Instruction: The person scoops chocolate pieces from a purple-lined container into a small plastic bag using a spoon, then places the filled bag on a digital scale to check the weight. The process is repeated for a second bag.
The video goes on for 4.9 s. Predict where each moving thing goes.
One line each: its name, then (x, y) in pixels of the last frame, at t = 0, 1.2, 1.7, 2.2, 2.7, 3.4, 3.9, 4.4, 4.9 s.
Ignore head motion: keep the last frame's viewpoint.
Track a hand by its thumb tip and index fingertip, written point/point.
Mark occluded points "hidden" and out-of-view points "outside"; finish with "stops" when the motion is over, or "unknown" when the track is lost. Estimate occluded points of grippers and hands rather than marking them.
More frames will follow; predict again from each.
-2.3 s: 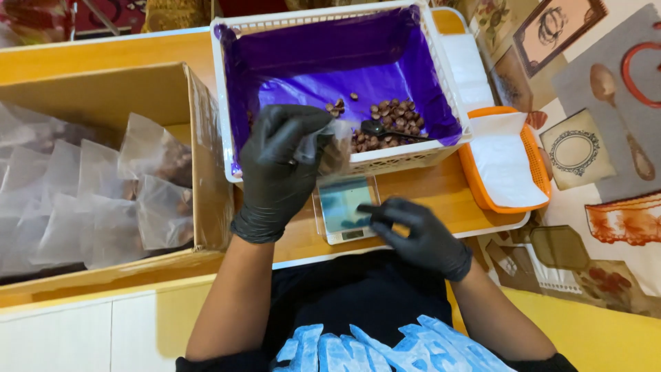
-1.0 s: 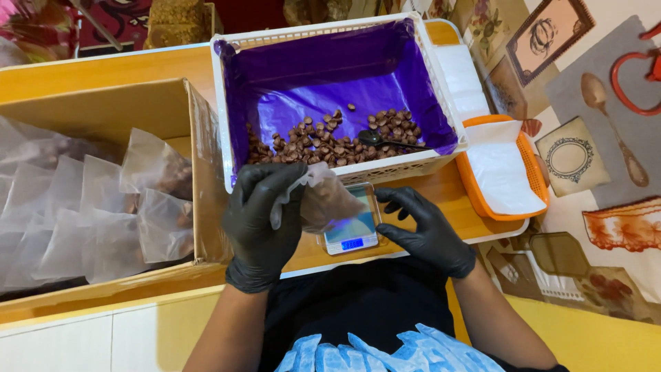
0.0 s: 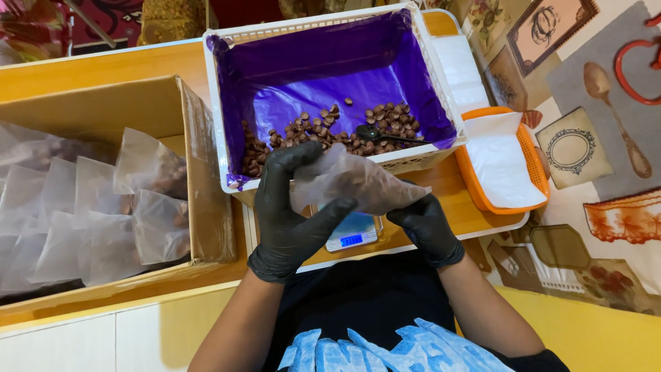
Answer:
clear plastic bag of chocolate pieces: (356, 183) (355, 192) (344, 205) stops
left hand: (349, 195)/(315, 148) (313, 189)/(310, 185) (307, 203)/(305, 207) (299, 198)/(286, 193) (271, 208)/(279, 206) (278, 210)/(283, 207) stops
right hand: (382, 212)/(389, 181) (390, 196)/(390, 178) (374, 198)/(377, 185) (387, 193)/(389, 183) stops

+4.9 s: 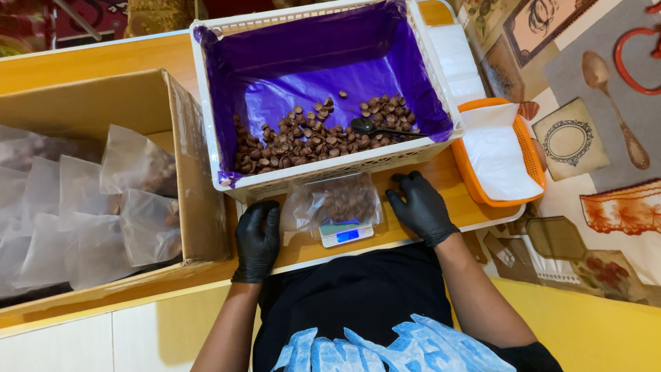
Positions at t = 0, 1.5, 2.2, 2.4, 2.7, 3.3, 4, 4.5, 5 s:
clear plastic bag of chocolate pieces: (335, 204) (344, 192) (368, 167) (362, 161) (363, 166) (356, 174) (244, 127) (252, 122) (269, 117)
black plastic spoon: (379, 129) (379, 129) (379, 129) (379, 129) (379, 129) (379, 129) (383, 140) (373, 121) (350, 138)
left hand: (274, 206)/(278, 204) (341, 185)/(334, 181) (368, 241)/(356, 138) (360, 214)/(347, 150) (355, 210)/(340, 152) (347, 211)/(334, 158) (290, 179)/(249, 134) (280, 166)/(242, 133) (271, 147)/(242, 124)
right hand: (388, 189)/(396, 174) (368, 223)/(384, 157) (351, 204)/(365, 155) (393, 193)/(430, 125) (405, 170)/(421, 138) (400, 171)/(384, 145) (397, 148)/(398, 142) (392, 135)/(388, 126) (366, 138)/(358, 134)

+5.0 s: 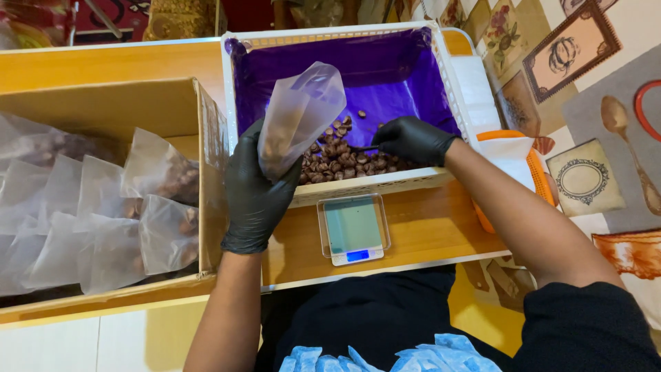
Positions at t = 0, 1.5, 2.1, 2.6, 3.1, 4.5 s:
clear plastic bag of chocolate pieces: (297, 121) (293, 100) (296, 105) (324, 113) (315, 106) (371, 143)
black plastic spoon: (364, 148) (418, 23) (368, 136) (418, 54) (414, 80) hidden
left hand: (298, 149)/(274, 125) (311, 140)/(283, 116) (298, 142)/(284, 112) (312, 151)/(299, 116) (320, 151)/(298, 121) (380, 114)/(359, 106)
right hand: (380, 149)/(372, 145) (454, 25)/(447, 28) (384, 134)/(379, 127) (456, 53)/(447, 43) (441, 81)/(431, 81) (395, 174)/(409, 146)

